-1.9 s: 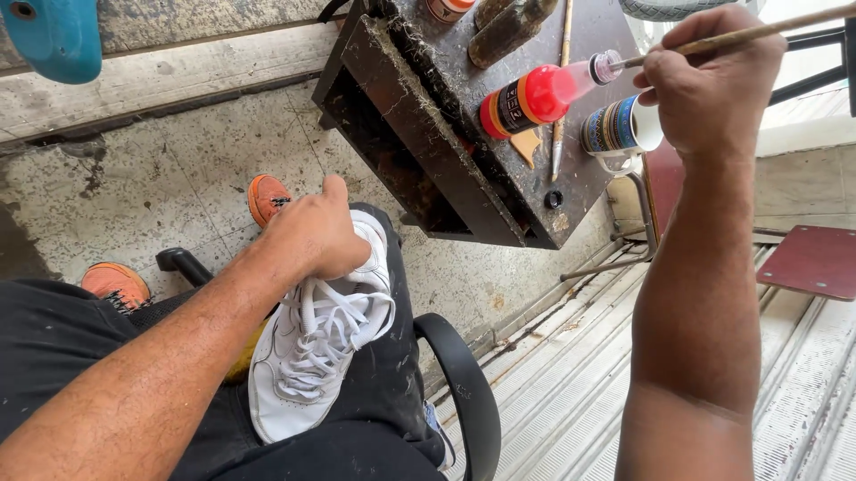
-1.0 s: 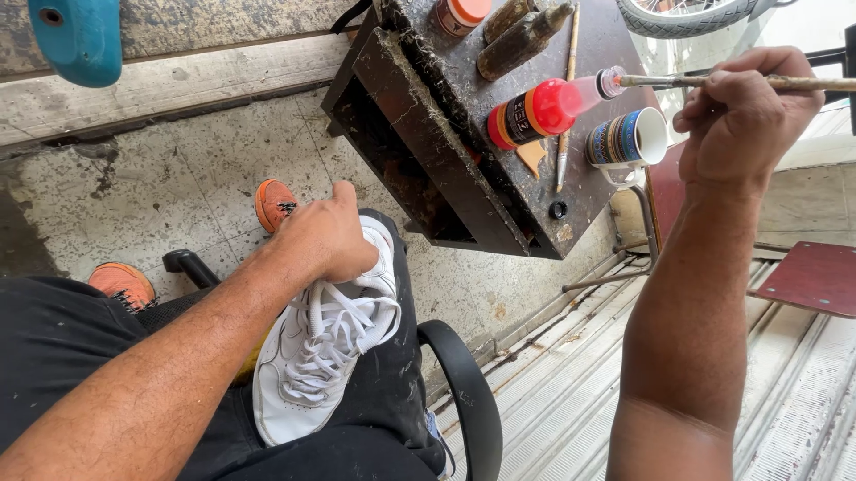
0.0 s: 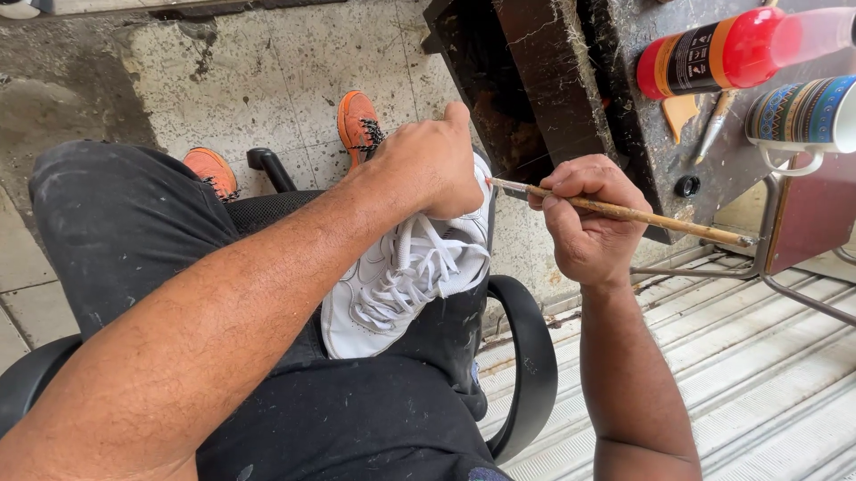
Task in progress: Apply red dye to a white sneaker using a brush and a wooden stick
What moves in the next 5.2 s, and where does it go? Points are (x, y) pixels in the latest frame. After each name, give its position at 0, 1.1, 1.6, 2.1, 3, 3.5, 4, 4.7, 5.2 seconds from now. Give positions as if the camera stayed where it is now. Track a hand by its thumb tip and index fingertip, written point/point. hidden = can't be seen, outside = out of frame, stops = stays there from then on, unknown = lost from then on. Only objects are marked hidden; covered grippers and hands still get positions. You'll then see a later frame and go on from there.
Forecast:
white sneaker: (408, 267) (407, 267) (407, 267) (407, 267) (407, 269) (407, 267) (405, 266) (420, 260) (433, 297)
long wooden-handled paintbrush: (621, 212) (589, 245) (600, 249) (586, 244) (588, 241) (585, 238) (546, 207) (583, 189) (530, 235)
left hand: (467, 179)/(457, 138) (468, 179)/(457, 139) (463, 179)/(453, 139) (465, 180)/(453, 140) (465, 179)/(457, 140) (466, 177)/(456, 138) (457, 184)/(445, 140) (481, 242)/(479, 151) (473, 322)/(480, 214)
right hand: (549, 191)/(558, 195) (532, 200)/(525, 217) (539, 203)/(536, 223) (528, 200)/(524, 220) (530, 198)/(524, 218) (528, 194)/(524, 217) (535, 211)/(516, 211) (543, 195)/(527, 174) (506, 253)/(473, 236)

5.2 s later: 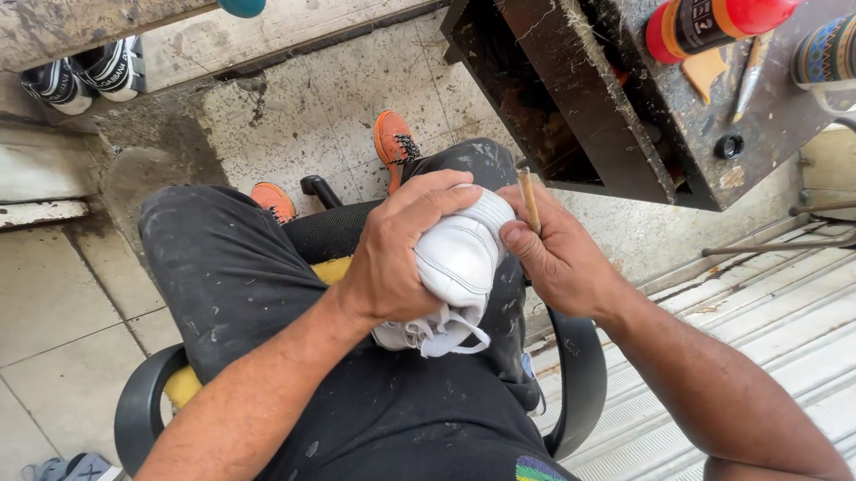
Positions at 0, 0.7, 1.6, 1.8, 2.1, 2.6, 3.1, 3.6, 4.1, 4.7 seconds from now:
white sneaker: (444, 274) (440, 284) (427, 258) (428, 256) (429, 244) (423, 237) (457, 213) (480, 197) stops
long wooden-handled paintbrush: (531, 207) (506, 228) (524, 209) (528, 218) (545, 252) (664, 330) (626, 347) (594, 303) (585, 297) (583, 272)
left hand: (482, 293)/(476, 191) (463, 283)/(458, 212) (461, 203)/(468, 154) (465, 193)/(469, 150) (393, 200)/(402, 154) (423, 293)/(384, 227) (462, 264)/(396, 184) (480, 245)/(418, 170) (481, 247)/(426, 169) (489, 246)/(423, 165)
right hand: (506, 225)/(481, 216) (486, 241)/(474, 223) (503, 196)/(464, 177) (476, 225)/(489, 193) (512, 224)/(514, 206) (634, 302)/(583, 275) (532, 309)/(554, 321) (521, 278)/(523, 295) (514, 278)/(514, 288) (515, 264)/(513, 272)

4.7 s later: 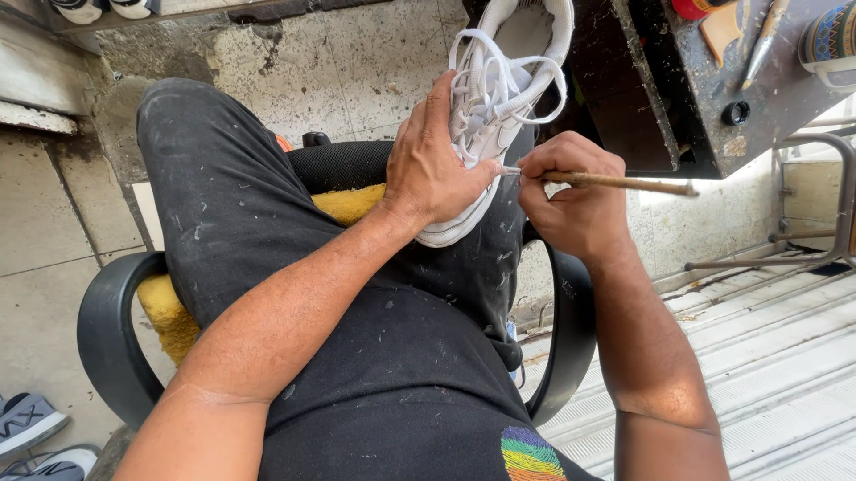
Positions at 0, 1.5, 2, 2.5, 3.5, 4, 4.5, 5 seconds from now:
white sneaker: (495, 107) (486, 114) (490, 113) (412, 78) (416, 245) (425, 218) (389, 225) (367, 187)
long wooden-handled paintbrush: (598, 180) (629, 206) (592, 152) (544, 210) (572, 164) (614, 119) (523, 139) (474, 55)
left hand: (500, 167)/(446, 71) (506, 147)/(435, 78) (503, 187)/(433, 71) (459, 128)/(378, 60) (514, 227)/(497, 177) (497, 132)/(496, 96) (440, 174)/(447, 102) (324, 248)/(371, 169)
right hand: (528, 174)/(527, 177) (534, 216)/(556, 210) (514, 191)/(539, 166) (465, 228)/(506, 165) (526, 187)/(493, 187) (561, 144)/(505, 156) (479, 148)/(449, 144) (447, 87)/(421, 108)

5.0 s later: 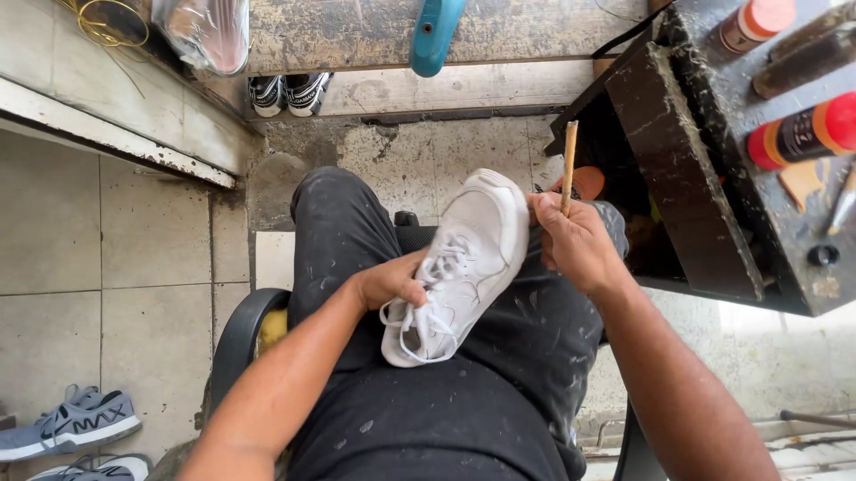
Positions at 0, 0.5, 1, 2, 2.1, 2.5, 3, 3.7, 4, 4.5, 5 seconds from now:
white sneaker: (461, 267) (339, 74) (351, 57) (357, 49) stops
white sneaker: hidden hidden outside outside outside (553, 181) (495, 322) (498, 319) (518, 286) (548, 311) (545, 308)
long wooden-handled paintbrush: (568, 180) (735, 236) (732, 237) (742, 259) (725, 241) (660, 169) (574, 243) (677, 252) (795, 252) outside outside
left hand: (424, 311)/(467, 253) (347, 56)/(356, 65) (318, 9)/(318, 41) outside (561, 50)/(564, 11) (521, 310)/(518, 294) (519, 273)/(533, 182) (542, 230)/(539, 192) (575, 184)/(576, 156) (649, 224)/(635, 216) (629, 220)/(627, 208)
right hand: (543, 200)/(518, 212) (686, 199)/(641, 203) (634, 226)/(639, 227) (703, 218)/(680, 208) (689, 221)/(677, 208) (606, 223)/(600, 155) (517, 390)/(494, 311) (602, 278)/(585, 250) (747, 238)/(677, 230) outside outside

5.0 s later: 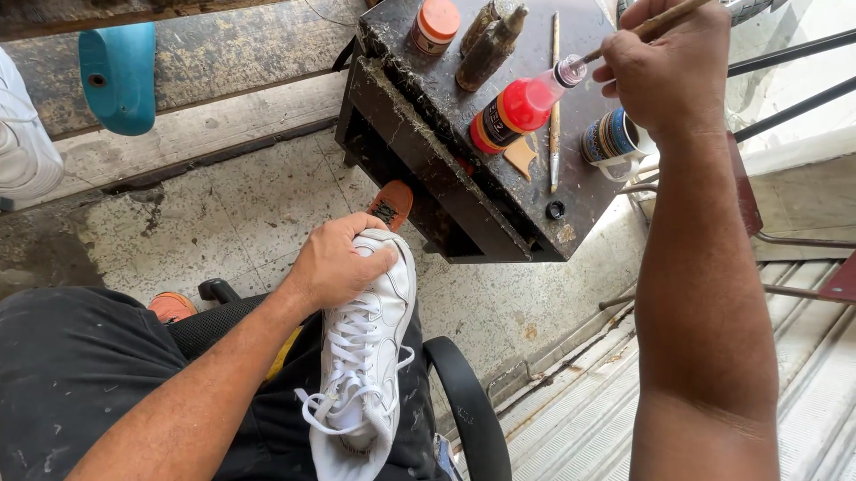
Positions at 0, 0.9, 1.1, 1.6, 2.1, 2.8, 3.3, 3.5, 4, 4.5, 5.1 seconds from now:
white sneaker: (364, 354) (365, 349) (368, 355) (374, 355) (377, 355) stops
long wooden-handled paintbrush: (642, 29) (698, 77) (668, 102) (538, 287) (496, 298) (484, 307) (482, 302) (480, 299) (488, 280) (491, 273) (489, 254)
right hand: (610, 38)/(613, 43) (665, 73)/(680, 58) (667, 67)/(634, 95) (464, 268)/(478, 264) (425, 265)/(433, 267) (424, 261)/(418, 275) (421, 255)/(417, 271) (418, 254)/(414, 270) (417, 255)/(422, 264) (415, 254)/(422, 266) (418, 251)/(422, 258)

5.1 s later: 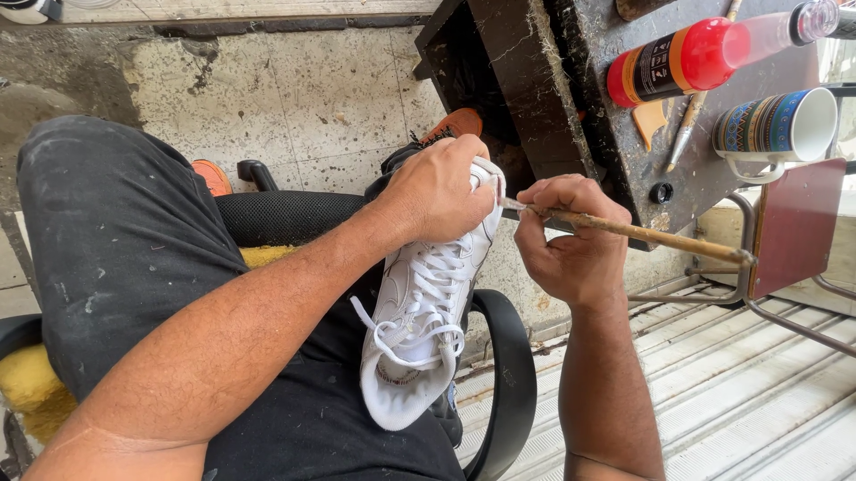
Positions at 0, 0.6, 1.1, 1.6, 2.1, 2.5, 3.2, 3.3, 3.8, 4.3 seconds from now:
white sneaker: (428, 294) (428, 295) (428, 294) (426, 295) (425, 303) (427, 332) (422, 407) (421, 413) (407, 418) (406, 417)
long wooden-handled paintbrush: (622, 230) (623, 237) (605, 254) (609, 239) (644, 206) (610, 259) (607, 371) (612, 379) (621, 402) (612, 359)
left hand: (489, 185)/(487, 168) (490, 184)/(487, 167) (492, 185)/(486, 168) (486, 188)/(485, 169) (488, 208)/(497, 179) (499, 278)/(498, 211) (478, 360)/(472, 277) (480, 372)/(474, 287) (504, 410)/(507, 313) (515, 399)/(511, 309)
right hand: (530, 200)/(537, 211) (532, 196)/(543, 210) (525, 197)/(538, 216) (523, 202)/(531, 220) (566, 222)/(559, 218) (507, 266)/(515, 237) (493, 341)/(492, 303) (489, 349)/(492, 310) (504, 339)/(512, 320) (502, 325)/(523, 340)

